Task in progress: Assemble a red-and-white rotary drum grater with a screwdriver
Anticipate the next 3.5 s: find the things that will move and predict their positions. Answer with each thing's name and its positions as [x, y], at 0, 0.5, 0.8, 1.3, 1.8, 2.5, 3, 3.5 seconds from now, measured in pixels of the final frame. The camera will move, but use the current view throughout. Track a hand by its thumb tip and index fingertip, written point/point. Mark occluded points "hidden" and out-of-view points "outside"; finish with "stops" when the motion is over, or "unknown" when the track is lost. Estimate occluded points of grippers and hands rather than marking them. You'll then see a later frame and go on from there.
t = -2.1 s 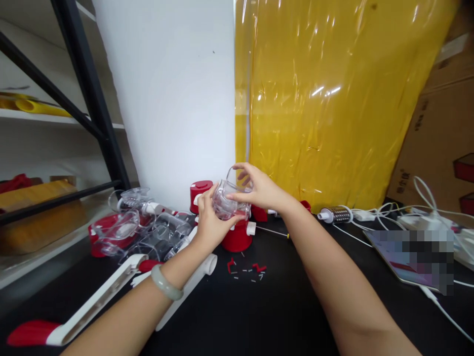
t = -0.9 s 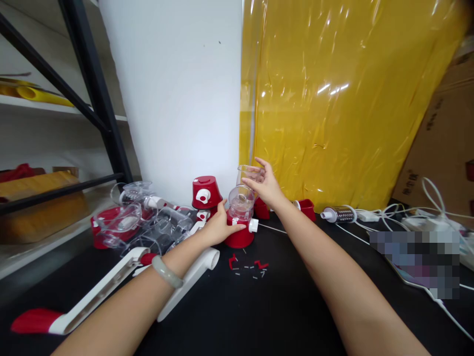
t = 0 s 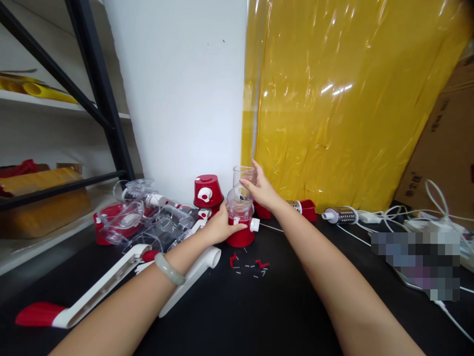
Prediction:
right hand: [238, 180]/[251, 160] [236, 181]/[249, 164] [234, 181]/[251, 169] [238, 181]/[252, 165] [242, 179]/[251, 162] [237, 182]/[248, 165] [236, 181]/[251, 166] [246, 179]/[246, 172]

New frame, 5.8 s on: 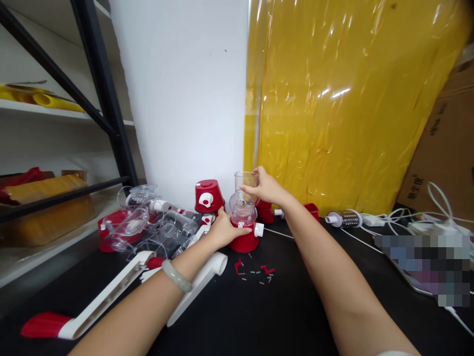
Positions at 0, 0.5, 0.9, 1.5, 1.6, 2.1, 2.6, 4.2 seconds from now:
clear plastic grater housing: [244, 202] [246, 202] [254, 203] [258, 203] stops
right hand: [240, 188]/[251, 175] [240, 189]/[260, 171] [245, 183]/[262, 177] [249, 187]/[254, 169] [250, 187]/[256, 169] [249, 188]/[259, 168] [251, 189]/[259, 165] unknown

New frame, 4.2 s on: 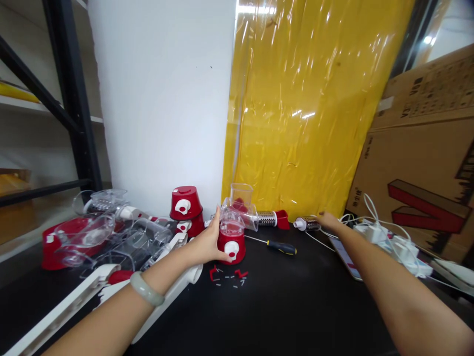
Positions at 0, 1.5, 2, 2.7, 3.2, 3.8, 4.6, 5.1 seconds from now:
perforated steel drum with white ends: [309, 224] [263, 220] [247, 218] [245, 216] [244, 217] [248, 217] stops
left hand: [234, 261]/[219, 208] [232, 264]/[215, 207] [233, 264]/[215, 208] [233, 265]/[217, 208] [233, 265]/[216, 207] [237, 263]/[222, 205] [234, 232]/[224, 204] [234, 231]/[225, 204]

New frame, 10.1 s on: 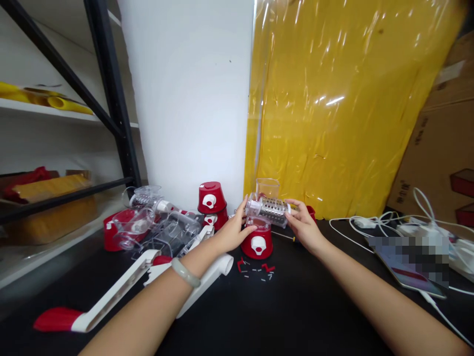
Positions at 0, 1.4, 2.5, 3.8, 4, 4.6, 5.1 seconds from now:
clear plastic grater housing: [266, 203] [277, 206] stops
red grater base with white knob: [257, 242] [269, 249] stops
perforated steel drum with white ends: [271, 209] [271, 208] [282, 212] stops
white crank handle with red grip: [205, 283] [205, 283] [241, 218] [251, 214] [253, 211] stops
left hand: [256, 227]/[248, 196] [248, 211]/[237, 189] [250, 213]/[245, 199] [257, 218]/[254, 193] [259, 213]/[257, 194] [262, 209]/[260, 195] [262, 211]/[261, 193]
right hand: [286, 212]/[288, 203] [286, 212]/[289, 197] [299, 217]/[300, 205] [300, 217]/[301, 206] [299, 216]/[301, 204] stops

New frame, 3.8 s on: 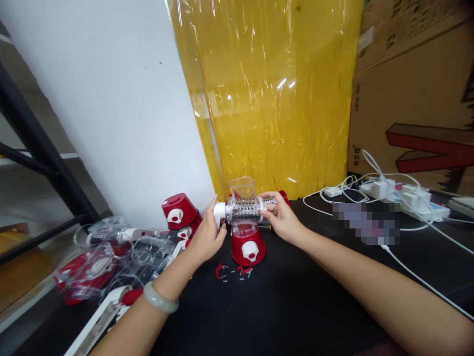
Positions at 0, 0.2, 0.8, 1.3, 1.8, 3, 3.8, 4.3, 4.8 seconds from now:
white crank handle with red grip: [219, 220] [220, 216] [221, 213] [220, 217] [217, 233] [216, 224] [212, 197] [219, 235] [220, 245]
left hand: [223, 223]/[215, 198] [222, 218]/[218, 199] [223, 214]/[222, 199] [224, 216]/[221, 197] [214, 265]/[212, 255] [206, 239]/[207, 236] [203, 183]/[205, 181] [217, 278]/[215, 271] [209, 295]/[232, 282]
right hand: [259, 211]/[261, 199] [259, 211]/[262, 197] [258, 209]/[261, 195] [259, 210]/[261, 194] [261, 210]/[262, 196] [262, 213]/[272, 220] stops

